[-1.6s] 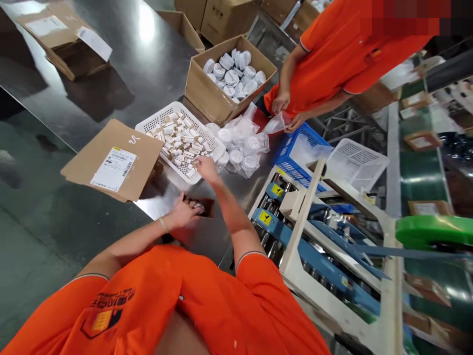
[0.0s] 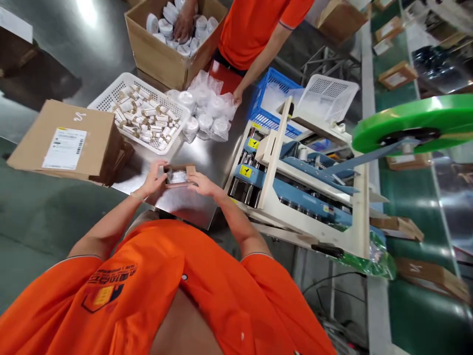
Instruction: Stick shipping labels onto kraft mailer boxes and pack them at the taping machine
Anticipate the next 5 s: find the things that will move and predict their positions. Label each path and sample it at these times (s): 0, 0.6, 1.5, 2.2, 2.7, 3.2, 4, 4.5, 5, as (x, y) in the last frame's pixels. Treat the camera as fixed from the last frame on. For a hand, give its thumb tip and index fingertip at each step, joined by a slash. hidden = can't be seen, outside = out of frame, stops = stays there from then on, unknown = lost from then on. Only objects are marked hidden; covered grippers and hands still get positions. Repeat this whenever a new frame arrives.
kraft mailer box with shipping label: (65, 140) (65, 140) (65, 140) (85, 142) (177, 185) (182, 188) (177, 180) (177, 176) (178, 183)
left hand: (171, 174)/(171, 168) (176, 175)/(169, 161) (244, 164)/(253, 145) unknown
right hand: (187, 182)/(186, 181) (189, 176)/(185, 166) (210, 186)/(212, 182) (127, 149)/(125, 146) (193, 179)/(187, 178) (178, 185)/(174, 186) (178, 195)/(183, 173) (191, 148)/(193, 154) unknown

